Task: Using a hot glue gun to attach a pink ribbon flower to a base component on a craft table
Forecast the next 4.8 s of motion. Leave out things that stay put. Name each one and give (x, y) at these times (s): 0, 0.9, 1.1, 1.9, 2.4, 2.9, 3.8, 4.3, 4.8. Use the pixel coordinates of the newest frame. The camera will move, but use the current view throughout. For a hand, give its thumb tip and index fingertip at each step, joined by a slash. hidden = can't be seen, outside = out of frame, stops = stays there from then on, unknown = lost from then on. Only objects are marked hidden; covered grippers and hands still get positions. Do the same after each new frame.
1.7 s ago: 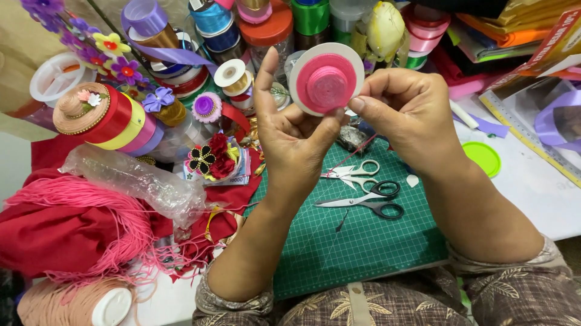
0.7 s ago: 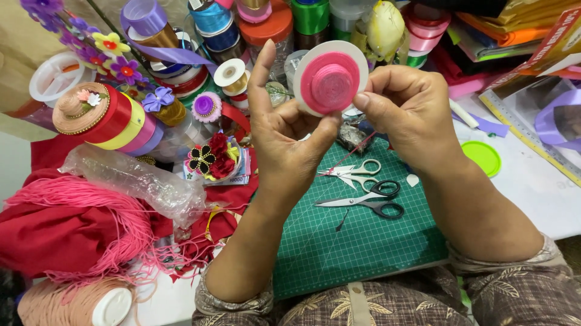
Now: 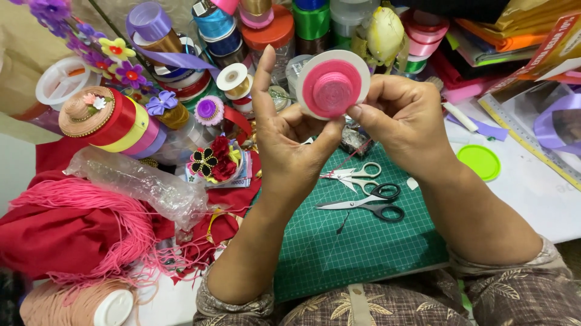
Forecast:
white disc with coiled pink cord: (332, 85) (345, 83) (350, 80) (360, 69) (336, 73) (331, 77) (320, 73) (303, 69) (322, 71)
left hand: (343, 116)/(269, 53) (338, 114)/(267, 50) (343, 119)/(272, 47) (249, 88)/(275, 80) (319, 103)/(287, 67) (310, 107)/(276, 64) (300, 102)/(263, 59) (283, 98)/(243, 57) (301, 100)/(260, 53)
right hand: (349, 106)/(359, 113) (349, 115)/(342, 104) (349, 106)/(348, 106) (365, 100)/(361, 99) (397, 90)/(354, 66) (345, 114)/(330, 112) (389, 60)/(379, 82) (399, 61)/(378, 69) (351, 115)/(342, 117)

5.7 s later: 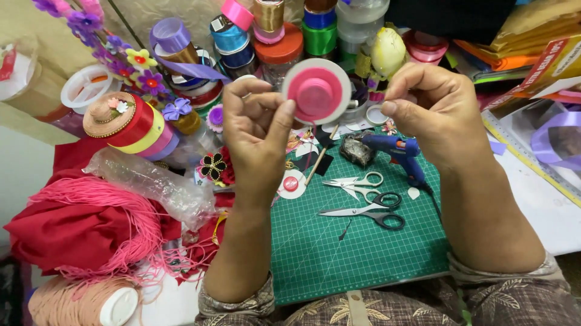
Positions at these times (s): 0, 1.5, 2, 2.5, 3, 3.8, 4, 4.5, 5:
white disc with coiled pink cord: (316, 92) (350, 105) (352, 115) (322, 98) (307, 88) (270, 78) (254, 74) (289, 84) (320, 92)
left hand: (292, 103)/(268, 89) (319, 118)/(300, 72) (351, 129)/(301, 66) (323, 116)/(277, 68) (309, 108)/(260, 65) (270, 96)/(265, 78) (249, 90)/(248, 79) (290, 99)/(285, 86) (322, 106)/(316, 90)
right hand: (382, 106)/(389, 101) (372, 99)/(371, 97) (365, 100)/(359, 92) (339, 135)/(343, 103) (346, 131)/(347, 103) (396, 170)/(400, 163) (402, 157)/(399, 155) (387, 166)/(393, 143) (388, 168)/(392, 153)

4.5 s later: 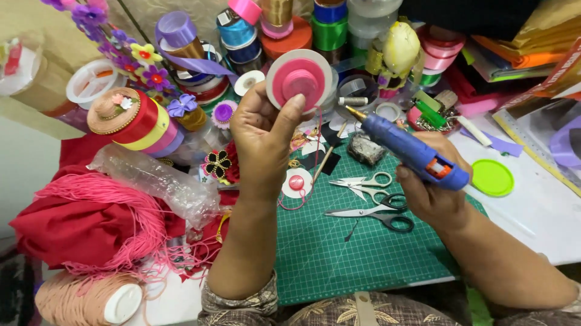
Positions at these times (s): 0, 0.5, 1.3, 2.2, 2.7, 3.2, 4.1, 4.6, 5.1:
white disc with coiled pink cord: (300, 81) (332, 90) (336, 94) (337, 94) (336, 93) (337, 94) (346, 103) (350, 108) (346, 103)
blue hot glue gun: (410, 151) (407, 160) (405, 163) (410, 156) (414, 155) (416, 153) (433, 145) stops
left hand: (301, 97)/(295, 84) (333, 105)/(327, 88) (338, 110)/(334, 94) (341, 110)/(335, 92) (340, 110)/(332, 91) (340, 110)/(334, 96) (348, 116)/(344, 102) (352, 120)/(351, 105) (348, 115)/(344, 101)
right hand: (400, 168)/(406, 144) (401, 170)/(405, 155) (401, 169)/(404, 161) (407, 161)/(410, 164) (410, 161)/(413, 162) (412, 162)/(417, 159) (424, 159)/(431, 147) (426, 154)/(434, 148) (423, 155)/(429, 147)

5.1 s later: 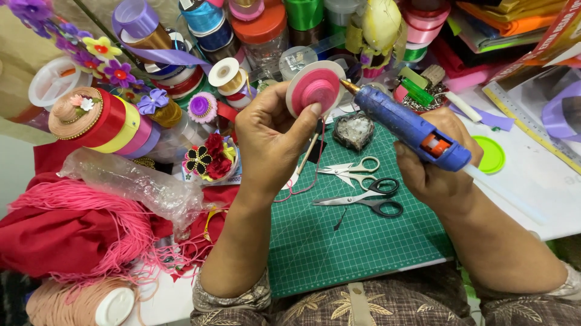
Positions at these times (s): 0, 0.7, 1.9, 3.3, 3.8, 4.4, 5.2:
white disc with coiled pink cord: (316, 90) (302, 80) (248, 69) (290, 96) (314, 61) (306, 65) (304, 68)
blue hot glue gun: (412, 128) (387, 146) (343, 140) stops
left hand: (318, 103)/(313, 88) (303, 97)/(295, 80) (249, 86)/(245, 70) (284, 108)/(275, 65) (300, 103)/(260, 47) (318, 103)/(260, 47) (313, 107)/(236, 42)
right hand: (403, 140)/(410, 130) (384, 154)/(392, 147) (472, 106)/(519, 76) (318, 114)/(325, 115) (339, 81)/(342, 89) (331, 86)/(335, 93) (335, 88)/(340, 84)

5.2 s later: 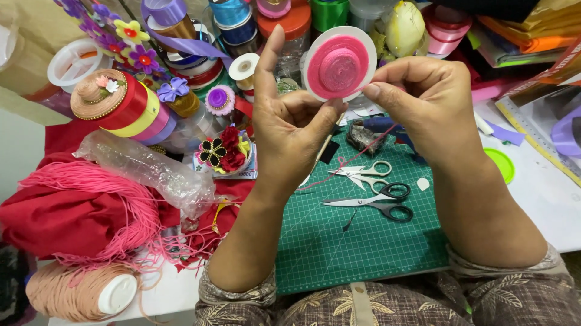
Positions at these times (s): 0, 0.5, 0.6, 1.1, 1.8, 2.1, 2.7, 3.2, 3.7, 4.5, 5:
white disc with coiled pink cord: (339, 64) (346, 64) (348, 61) (337, 68) (338, 72) (337, 73) (334, 71) (338, 76) (341, 81) (335, 74) (336, 76)
left hand: (347, 101)/(275, 33) (347, 103)/(284, 34) (353, 103)/(287, 37) (352, 100)/(282, 42) (344, 106)/(272, 34) (341, 109)/(274, 31) (352, 101)/(276, 43) (348, 109)/(275, 36) (348, 114)/(287, 34) (353, 105)/(277, 42) (350, 103)/(274, 35)
right hand: (365, 86)/(369, 83) (368, 82)/(371, 88) (370, 78)/(376, 87) (358, 87)/(364, 95) (364, 83)/(367, 87) (364, 83)/(367, 90) (358, 87)/(361, 90) (367, 89)/(376, 94) (369, 88)/(376, 90) (362, 85)/(366, 91) (356, 92)/(360, 101)

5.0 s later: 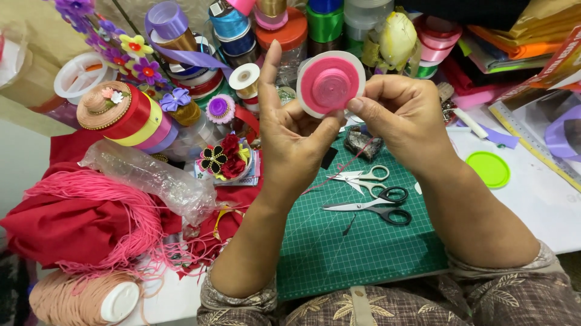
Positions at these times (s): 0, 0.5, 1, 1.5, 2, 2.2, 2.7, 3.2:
white disc with coiled pink cord: (331, 85) (339, 76) (331, 84) (343, 72) (345, 71) (342, 75) (336, 77) (343, 80)
left hand: (344, 111)/(271, 48) (335, 105)/(259, 49) (331, 100)/(249, 48) (347, 108)/(276, 53) (336, 105)/(269, 49) (335, 104)/(268, 48) (337, 105)/(266, 48) (345, 108)/(275, 49)
right hand: (351, 100)/(354, 108) (356, 92)/(362, 105) (349, 98)/(353, 110) (356, 91)/(360, 105) (355, 93)/(366, 109) (355, 93)/(363, 107) (349, 105)/(355, 110) (349, 107)/(368, 121)

